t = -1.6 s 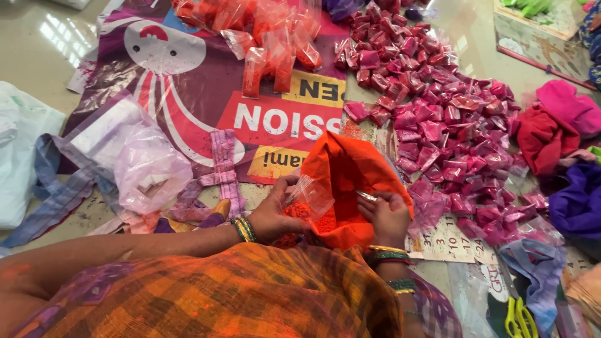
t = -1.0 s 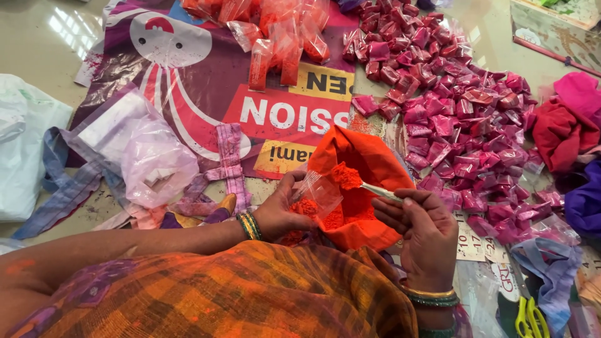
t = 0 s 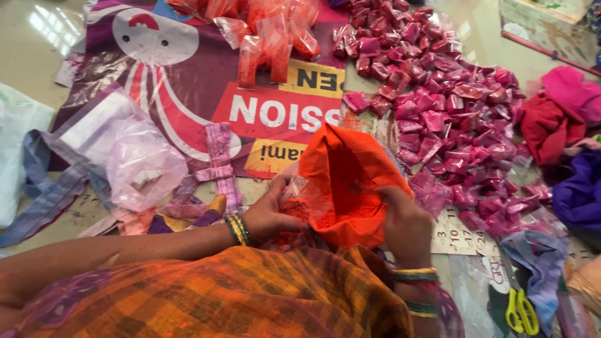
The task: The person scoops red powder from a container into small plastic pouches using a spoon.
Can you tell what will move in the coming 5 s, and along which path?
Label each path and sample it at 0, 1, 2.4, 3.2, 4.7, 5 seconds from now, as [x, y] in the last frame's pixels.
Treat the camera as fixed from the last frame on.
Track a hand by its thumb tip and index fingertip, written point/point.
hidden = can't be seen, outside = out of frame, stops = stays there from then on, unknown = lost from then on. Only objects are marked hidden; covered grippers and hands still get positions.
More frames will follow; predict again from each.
small metal spoon: hidden hidden hidden hidden [358, 181] [328, 198]
small clear plastic pouch: [295, 195] [316, 193] [310, 185] [306, 183] [309, 191] [306, 190]
left hand: [302, 226]/[303, 177] [317, 228]/[327, 194] [302, 191]/[307, 191] [298, 190]/[303, 181] [299, 226]/[306, 197] [301, 220]/[306, 191]
right hand: [389, 200]/[383, 188] [325, 227]/[324, 206] [376, 202]/[384, 203] [372, 194]/[369, 190] [399, 192]/[388, 183] [364, 219]/[347, 199]

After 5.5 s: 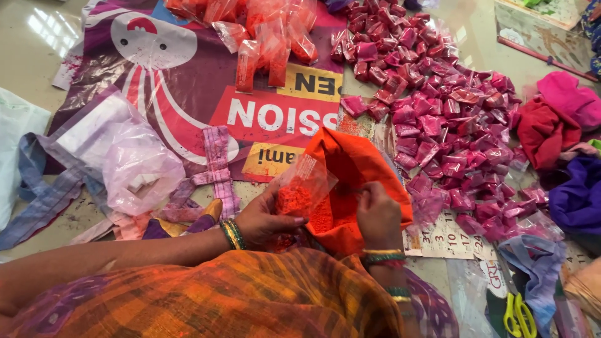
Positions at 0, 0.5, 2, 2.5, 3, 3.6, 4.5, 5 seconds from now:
small metal spoon: [347, 194] [360, 189] hidden hidden hidden hidden hidden [365, 213]
small clear plastic pouch: [304, 189] [302, 188] [300, 184] [320, 191] [333, 201] [327, 202] [306, 217] [257, 72]
left hand: [297, 220]/[299, 178] [296, 219]/[299, 182] [295, 217]/[297, 177] [298, 226]/[310, 177] [303, 220]/[310, 211] [293, 203]/[294, 192] [313, 217]/[312, 212] [259, 76]/[251, 75]
right hand: [366, 189]/[366, 185] [369, 189]/[365, 184] [382, 199]/[380, 182] [324, 204]/[327, 203] [357, 215]/[353, 209] [346, 208]/[344, 200] [327, 228]/[321, 216] [456, 278]/[440, 282]

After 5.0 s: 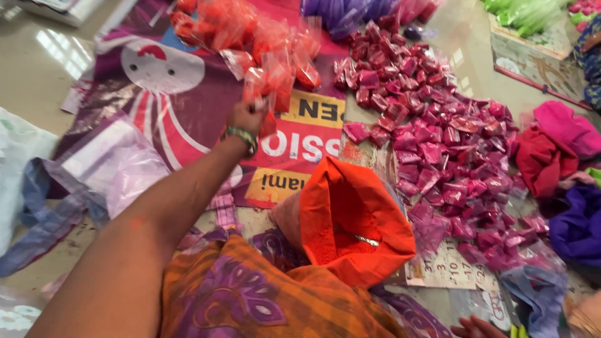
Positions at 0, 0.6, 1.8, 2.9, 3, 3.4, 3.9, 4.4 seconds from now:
small clear plastic pouch: [267, 103] hidden [286, 114] stops
small clear plastic pouch: hidden hidden [482, 256] [354, 236] [348, 242] [328, 273] [313, 275] [337, 271]
left hand: [268, 107]/[260, 106] [327, 147]/[317, 115] [367, 252]/[371, 246] [323, 229]/[323, 233] [324, 227]/[315, 233] [322, 252]/[323, 251] [318, 241]/[315, 238] [301, 282]/[357, 239]
right hand: [471, 313]/[455, 317] outside [427, 258]/[426, 246] [378, 230]/[382, 217] [381, 231]/[412, 208] [329, 277]/[323, 249] [318, 290]/[315, 276] [320, 286]/[320, 264]

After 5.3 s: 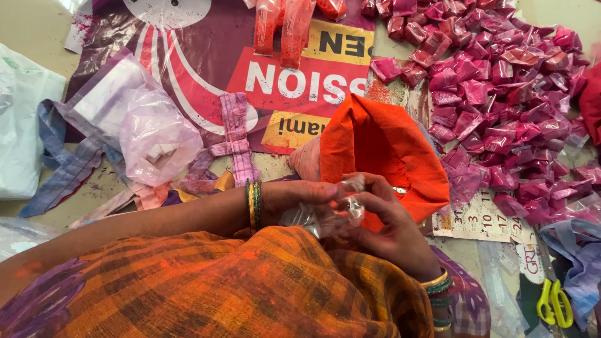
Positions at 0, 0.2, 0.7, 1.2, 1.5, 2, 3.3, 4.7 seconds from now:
small metal spoon: [398, 190] hidden hidden hidden hidden hidden hidden [390, 161]
small clear plastic pouch: [325, 212] [331, 204] [342, 193] [342, 202] [345, 209] [340, 200] [328, 173] [330, 174]
left hand: [333, 187]/[361, 207] [329, 170]/[352, 203] [328, 169]/[349, 195] [328, 239]/[358, 160] [331, 242]/[363, 159] [328, 226]/[347, 180] [328, 197]/[336, 178] [325, 200]/[328, 172]
right hand: [339, 241]/[339, 196] [353, 222]/[348, 192] [376, 202]/[378, 193] [362, 211]/[362, 202] [367, 213]/[358, 200] [367, 202]/[368, 197] [403, 185]/[414, 183] [417, 167]/[410, 162]

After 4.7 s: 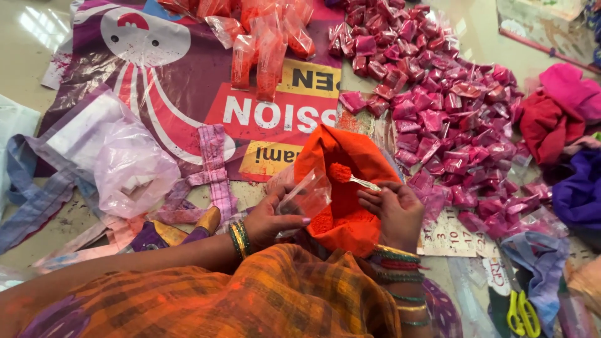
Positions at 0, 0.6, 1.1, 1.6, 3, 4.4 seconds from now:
small metal spoon: [362, 183] [360, 190] [359, 183] hidden [356, 193] [350, 192]
left hand: [303, 222]/[305, 195] [307, 218]/[306, 189] [304, 219]/[304, 187] [304, 218]/[302, 192] [298, 219]/[302, 189] [290, 213]/[297, 187]
right hand: [385, 188]/[379, 183] [396, 197]/[386, 191] [382, 214]/[371, 196] [360, 192]/[360, 189] [390, 201]/[382, 197] [363, 193]/[358, 189]

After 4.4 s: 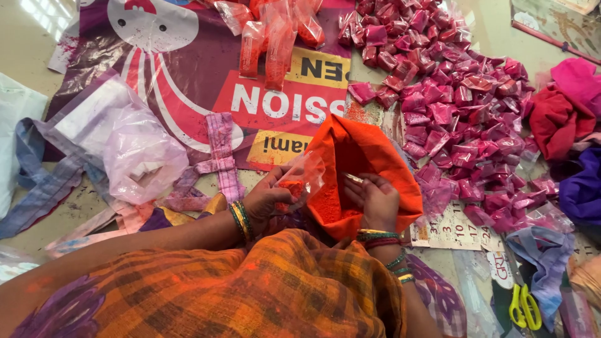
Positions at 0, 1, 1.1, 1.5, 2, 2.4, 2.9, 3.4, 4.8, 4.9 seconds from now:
small metal spoon: [353, 178] [333, 187] [339, 182] [345, 178] [351, 173] [354, 171] [375, 169] [334, 177] hidden hidden
small clear plastic pouch: [300, 182] [313, 180] [313, 178] [296, 172] [294, 171] [297, 174] [314, 175] [308, 175] [331, 180] [334, 182]
left hand: [293, 198]/[300, 172] [300, 194]/[312, 166] [298, 192]/[312, 164] [283, 188]/[296, 163] [279, 158]/[300, 166] [284, 161]/[300, 164] [306, 164]/[318, 162] [301, 161]/[315, 160] [309, 207]/[315, 183] [308, 207]/[307, 193]
right hand: [366, 180]/[361, 175] [357, 203]/[343, 186] [363, 203]/[351, 184] [365, 185]/[363, 180] [359, 180]/[356, 176] [368, 176]/[364, 170] [401, 187]/[398, 179] [362, 190]/[357, 176] [355, 196]/[349, 190] [359, 196]/[354, 192]

